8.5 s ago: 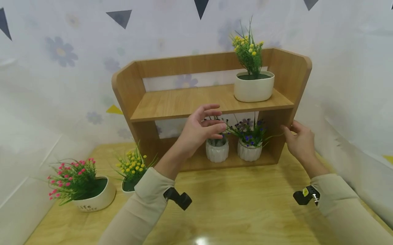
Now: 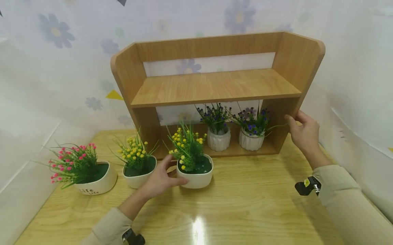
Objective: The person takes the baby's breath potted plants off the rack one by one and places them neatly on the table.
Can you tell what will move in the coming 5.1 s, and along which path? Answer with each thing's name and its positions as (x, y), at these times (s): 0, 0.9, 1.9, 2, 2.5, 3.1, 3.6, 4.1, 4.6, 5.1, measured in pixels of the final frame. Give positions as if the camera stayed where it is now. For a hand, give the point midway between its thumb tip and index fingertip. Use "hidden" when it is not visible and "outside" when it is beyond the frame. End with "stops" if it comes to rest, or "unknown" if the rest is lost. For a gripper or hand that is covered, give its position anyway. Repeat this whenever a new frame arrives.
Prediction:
left hand: (187, 167) (185, 171) (184, 172) (184, 172) (180, 170) (173, 179) (166, 188) (149, 177) (133, 150) (120, 111)

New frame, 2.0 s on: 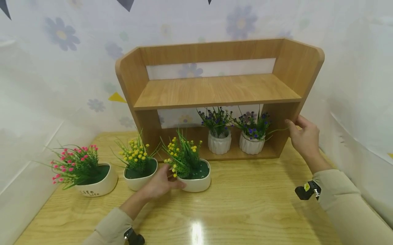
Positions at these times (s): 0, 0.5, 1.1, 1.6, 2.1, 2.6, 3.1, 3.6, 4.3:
left hand: (184, 174) (181, 173) (174, 181) (167, 190) (151, 179) (136, 151) (123, 113) (129, 91) (136, 93)

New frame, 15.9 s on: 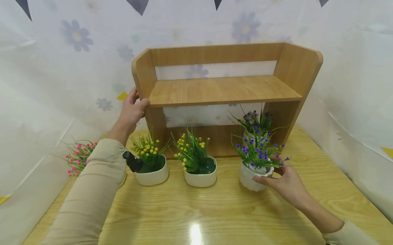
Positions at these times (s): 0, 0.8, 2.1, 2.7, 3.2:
purple flowers in white ribbed pot: (256, 167) (247, 164) (242, 159) stops
right hand: (261, 166) (256, 162) (249, 160) stops

